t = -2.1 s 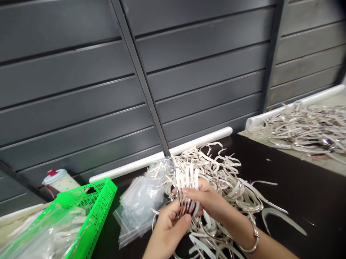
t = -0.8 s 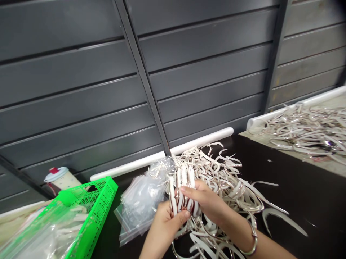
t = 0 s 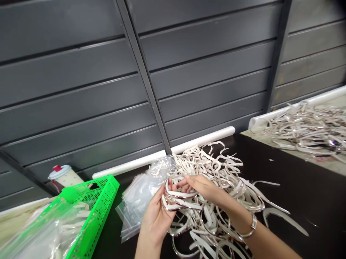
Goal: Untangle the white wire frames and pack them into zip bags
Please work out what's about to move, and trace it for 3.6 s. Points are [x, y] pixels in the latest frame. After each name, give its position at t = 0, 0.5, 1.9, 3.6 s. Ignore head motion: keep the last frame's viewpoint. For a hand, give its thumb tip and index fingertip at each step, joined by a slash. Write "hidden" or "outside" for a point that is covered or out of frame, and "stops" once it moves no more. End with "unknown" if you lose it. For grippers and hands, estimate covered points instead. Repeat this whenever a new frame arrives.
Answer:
bundle of white wire frames: [178, 198] [167, 190] [180, 203] hidden
clear zip bag: hidden hidden [133, 206] [159, 189]
left hand: [167, 186]/[171, 180] [172, 185]/[174, 181] [190, 206]/[197, 203] [140, 181]/[141, 179]
right hand: [183, 175]/[175, 190] [174, 205]/[177, 207] [189, 240]/[179, 241] [193, 169]/[188, 167]

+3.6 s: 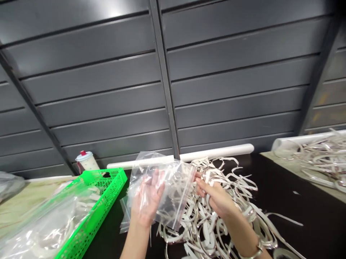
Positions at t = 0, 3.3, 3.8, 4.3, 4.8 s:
bundle of white wire frames: hidden hidden hidden [196, 212] [185, 210]
clear zip bag: [162, 191] [182, 192] [200, 201] [195, 205] [185, 200]
left hand: [147, 178]/[148, 177] [195, 214]/[202, 216] [219, 242]/[214, 220] [185, 198]/[185, 203] [173, 188]/[173, 191]

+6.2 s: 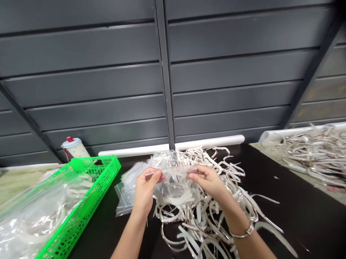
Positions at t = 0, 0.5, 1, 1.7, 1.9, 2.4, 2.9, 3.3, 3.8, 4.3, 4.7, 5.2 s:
bundle of white wire frames: [176, 194] [185, 192] [187, 191] [188, 200] [188, 207] [177, 203] [181, 204] [149, 181] [75, 188] [85, 185] [85, 185] hidden
clear zip bag: [176, 186] [181, 186] [186, 184] [188, 196] [187, 201] [177, 197] [188, 184] [147, 168] [68, 187] [85, 183] stops
tangled pile of white wire frames: [205, 203] [205, 203] [205, 203] [205, 203] [205, 203] [205, 203] [205, 203] [205, 203] [205, 203] [205, 203] [196, 192] [192, 186]
left hand: [161, 170]/[160, 175] [164, 172]/[164, 170] [166, 171]/[164, 177] [173, 189]/[176, 193] [180, 199]/[185, 205] [149, 176]/[151, 184] [158, 179]/[160, 168] [143, 171]/[142, 173] [75, 163]/[66, 160] [190, 231]/[190, 212] outside/[208, 238] [196, 227]/[201, 232]
right hand: [188, 175]/[186, 175] [197, 168]/[199, 177] [205, 170]/[210, 180] [198, 200]/[195, 187] [191, 195]/[189, 205] [207, 179]/[201, 173] [196, 177]/[193, 185] [210, 169]/[207, 160] [217, 173]/[214, 164] [232, 166]/[228, 161] [214, 182]/[210, 169] [208, 184]/[201, 180]

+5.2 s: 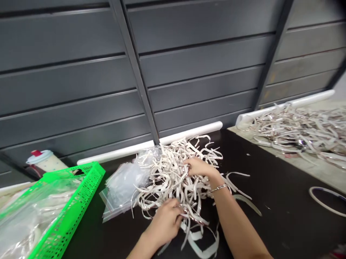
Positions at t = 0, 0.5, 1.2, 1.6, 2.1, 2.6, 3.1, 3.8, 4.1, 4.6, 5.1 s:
tangled pile of white wire frames: [176, 178] [178, 175] [172, 182] [170, 182] [171, 180] [171, 180] [171, 180] [171, 180] [171, 180] [172, 179] [167, 184]
wide curved white frame: [246, 201] [246, 201] [246, 201] [246, 201] [246, 201] [234, 190] [192, 174] [229, 181] [238, 184] stops
thin curved white frame: [234, 173] [234, 173] [234, 173] [227, 177] [219, 180] hidden hidden hidden hidden hidden hidden
left hand: [180, 215]/[185, 219] [156, 155]/[158, 155] outside/[198, 249] [178, 239]/[186, 240] [175, 232]/[182, 230] [174, 231]/[183, 228] [171, 232]/[183, 226] [160, 212]/[159, 202] [159, 213]/[156, 200] [165, 217]/[163, 202] [166, 221]/[168, 201]
right hand: [189, 174]/[183, 171] [190, 148]/[188, 139] [174, 148]/[173, 144] [162, 138]/[159, 128] [221, 177]/[223, 176] [234, 187]/[240, 192] [192, 168]/[192, 166] [229, 171]/[229, 170] [211, 203]/[203, 189] [198, 191]/[203, 195] [169, 144]/[170, 139]

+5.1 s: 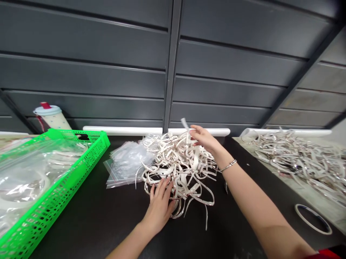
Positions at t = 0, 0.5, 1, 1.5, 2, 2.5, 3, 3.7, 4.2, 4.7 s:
tangled pile of white wire frames: [180, 167] [182, 167] [184, 169] [197, 162] stops
small bunch of white wire frames: hidden hidden hidden [186, 155] [182, 157] [183, 158] [187, 159] [176, 147] [184, 151] [186, 152]
left hand: [169, 199]/[174, 182] [172, 202]/[175, 183] [171, 201]/[176, 187] [181, 154]/[178, 147] [171, 151]/[165, 144] [172, 153]/[170, 148] [184, 158]/[181, 153] [177, 156]/[162, 140] [184, 164]/[177, 153] [186, 167]/[182, 159]
right hand: [190, 132]/[189, 128] [207, 170]/[204, 171] [199, 174]/[198, 177] [183, 149]/[177, 151] [185, 157]/[182, 155] [188, 158]/[182, 152] [192, 160]/[183, 183] [184, 161]/[176, 157] [189, 155]/[186, 162] [183, 161]/[180, 164]

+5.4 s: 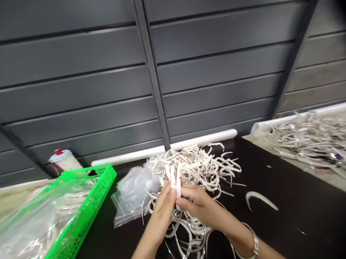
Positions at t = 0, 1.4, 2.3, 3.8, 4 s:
small bunch of white wire frames: [176, 181] [148, 178] [149, 177] [158, 169] [159, 172]
single white wire frame: hidden [200, 160] [187, 166] [173, 170] [176, 175]
left hand: [175, 188]/[182, 182] [152, 181]/[161, 181] [158, 183]/[161, 175] [174, 186]/[167, 172] [175, 184]/[168, 173]
right hand: [175, 197]/[185, 209] [202, 162]/[200, 160] [183, 175]/[185, 179] [180, 194]/[167, 183] [176, 200]/[168, 180]

